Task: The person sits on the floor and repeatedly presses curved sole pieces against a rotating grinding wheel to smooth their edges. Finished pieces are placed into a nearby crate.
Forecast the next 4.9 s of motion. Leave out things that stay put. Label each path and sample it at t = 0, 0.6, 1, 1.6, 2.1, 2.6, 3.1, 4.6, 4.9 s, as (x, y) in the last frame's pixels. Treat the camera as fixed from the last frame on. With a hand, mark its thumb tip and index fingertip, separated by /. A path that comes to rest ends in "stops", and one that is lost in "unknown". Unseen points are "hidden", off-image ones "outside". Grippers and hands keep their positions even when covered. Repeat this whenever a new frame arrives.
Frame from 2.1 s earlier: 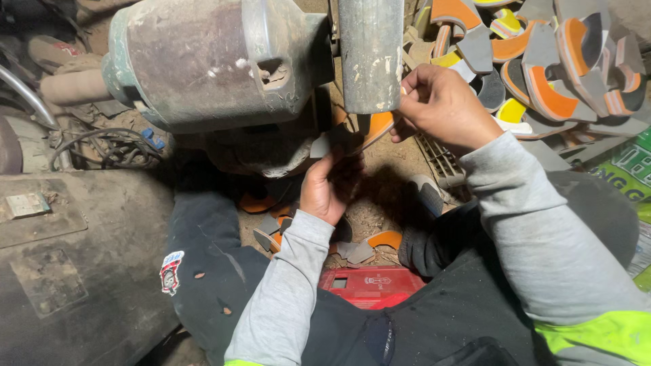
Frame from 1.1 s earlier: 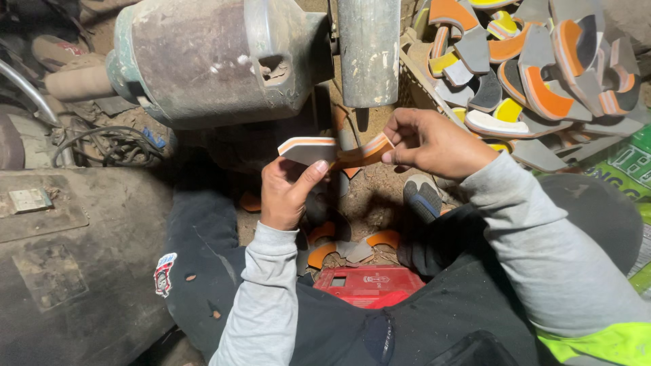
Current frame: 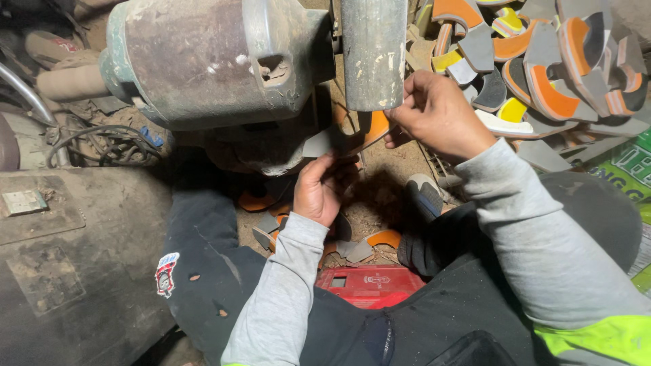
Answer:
orange and grey curved sole piece: (352, 140) (343, 159) (347, 148) (348, 154) (358, 137) (353, 135) (333, 164) (345, 156) (364, 139)
left hand: (327, 156)/(340, 149) (317, 164)/(323, 161) (328, 157)/(335, 154) (324, 159)/(337, 160) (334, 155)/(344, 149) (333, 155)/(343, 148) (313, 174)/(318, 163) (327, 166)/(325, 149) (341, 154)/(361, 145)
right hand: (390, 108)/(396, 105) (382, 145)/(390, 138) (396, 123)/(397, 121) (381, 129)/(382, 120) (404, 112)/(405, 108) (392, 106)/(393, 98) (381, 156)/(379, 145) (393, 125)/(389, 132) (404, 91)/(406, 104)

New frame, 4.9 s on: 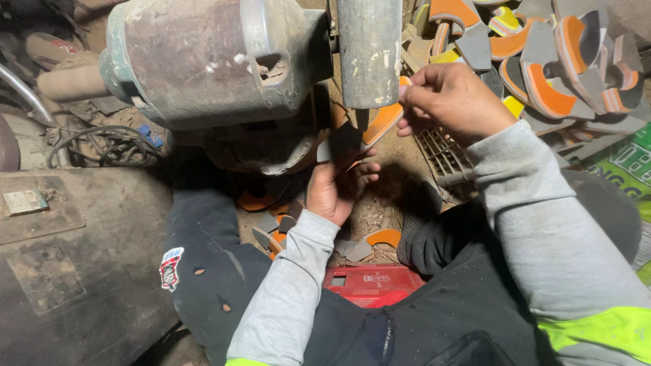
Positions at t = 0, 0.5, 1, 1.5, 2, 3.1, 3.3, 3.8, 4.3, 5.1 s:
orange and grey curved sole piece: (362, 137) (362, 133) (350, 145) (344, 154) (328, 171) (338, 164) (335, 164) (344, 153) (357, 136) (337, 166)
left hand: (340, 153)/(360, 144) (343, 149)/(365, 141) (329, 160)/(340, 150) (316, 161)/(321, 154) (308, 171)/(309, 155) (318, 163)/(324, 153) (321, 166)/(319, 148) (328, 158)/(334, 148) (330, 148)/(351, 140) (309, 160)/(316, 157)
right hand: (401, 90)/(404, 102) (402, 79)/(402, 90) (383, 106)/(384, 106) (377, 134)/(386, 134) (376, 186)/(377, 181) (385, 157)/(390, 154) (387, 173)/(394, 161) (391, 132)/(398, 138) (398, 86)/(400, 94) (379, 165)/(386, 162)

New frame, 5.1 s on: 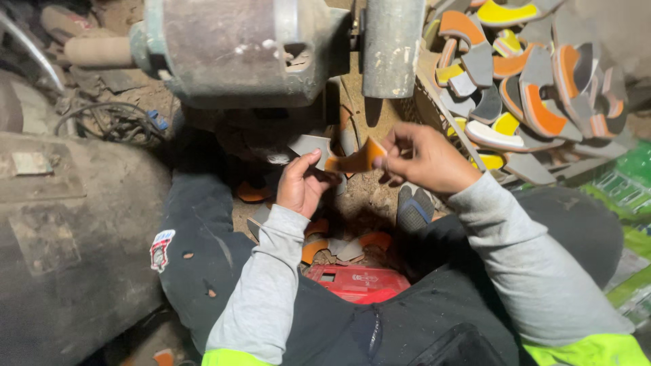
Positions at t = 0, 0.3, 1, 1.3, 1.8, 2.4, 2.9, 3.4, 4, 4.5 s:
orange and grey curved sole piece: (339, 162) (335, 181) (328, 189) (332, 188) (359, 177) (369, 143) (369, 134) (367, 130) (359, 138) (350, 146)
left hand: (313, 154)/(319, 152) (316, 188)/(317, 161) (303, 221)/(306, 172) (318, 217)/(308, 198) (355, 202)/(354, 178) (361, 176)/(363, 153) (369, 162)/(367, 154) (363, 160)/(363, 153) (349, 162)/(350, 159) (337, 161)/(339, 152)
right hand: (380, 164)/(386, 161) (378, 213)/(383, 195) (376, 215)/(384, 195) (386, 201)/(391, 181) (402, 159)/(401, 141) (397, 130)/(399, 96) (390, 108)/(398, 81) (385, 102)/(393, 76) (377, 113)/(388, 92) (374, 124)/(384, 112)

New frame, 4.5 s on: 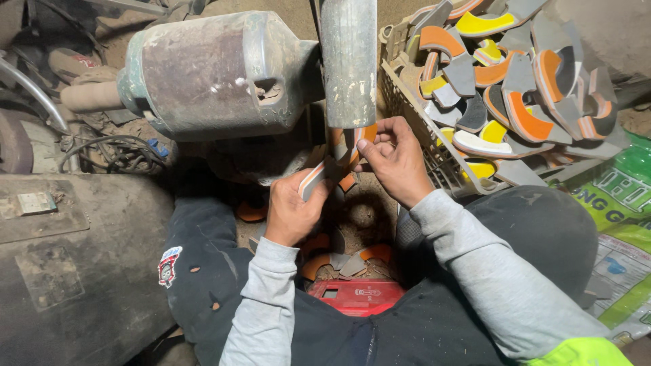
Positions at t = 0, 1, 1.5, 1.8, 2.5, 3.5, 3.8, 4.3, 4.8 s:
orange and grey curved sole piece: (342, 163) (346, 187) (360, 219) outside (423, 97) stops
orange and grey curved sole piece: (363, 256) (363, 256) (363, 256) (363, 256) (363, 256) (369, 253) (372, 247) (395, 163) (390, 145)
left hand: (326, 180)/(328, 172) (333, 231)/(327, 200) (343, 254)/(345, 238) (343, 246)/(342, 238) (350, 258)/(344, 244) (374, 265)/(365, 244) (387, 244)/(382, 237) (408, 200)/(390, 161) (413, 171)/(421, 176)
right hand: (361, 141)/(371, 129) (369, 182)/(368, 161) (382, 219)/(381, 190) outside (583, 99)/(586, 91) (407, 144)/(417, 132) (413, 142)/(424, 128) (381, 142)/(397, 124) (374, 114)/(378, 122)

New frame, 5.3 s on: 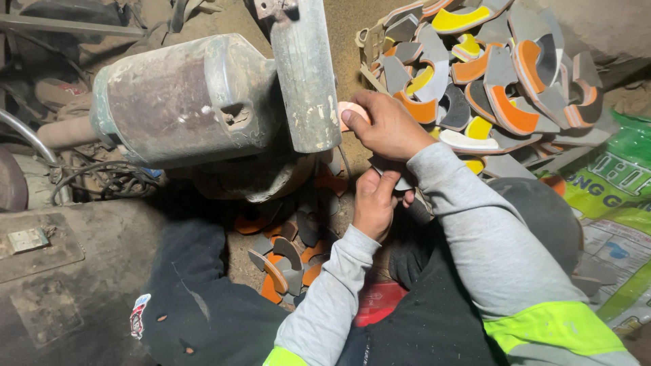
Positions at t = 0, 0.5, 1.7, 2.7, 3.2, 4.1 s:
orange and grey curved sole piece: (370, 147) (373, 168) (375, 163) (369, 164) (373, 144) (374, 166)
left hand: (396, 168)/(405, 176) (402, 193)/(405, 195) (409, 186)/(414, 192) (383, 190)/(379, 185) (417, 165)/(399, 157) (401, 153)/(393, 139)
right hand: (343, 114)/(350, 112) (359, 144)/(355, 129) (354, 135)/(361, 127) (366, 147)/(363, 125) (358, 151)/(368, 128) (374, 186)/(362, 145)

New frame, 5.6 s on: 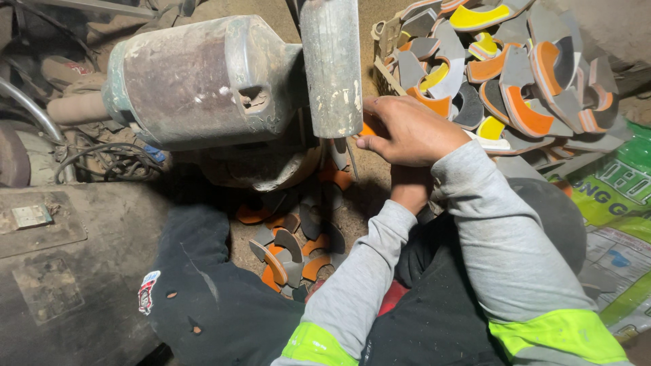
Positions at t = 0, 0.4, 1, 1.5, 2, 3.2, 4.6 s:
orange and grey curved sole piece: (372, 132) (368, 140) (365, 149) (360, 143) (360, 137) (392, 162) (371, 140)
left hand: (436, 155)/(433, 135) (417, 176)/(417, 180) (386, 166)/(398, 187) (376, 157)/(391, 167) (377, 152)/(387, 160) (425, 179)/(414, 163) (435, 172)/(434, 148)
right hand: (360, 143)/(358, 107) (364, 126)/(359, 105) (363, 116)/(368, 98) (360, 106)/(373, 97) (362, 100)/(377, 95) (396, 151)/(370, 138) (362, 137)/(360, 115)

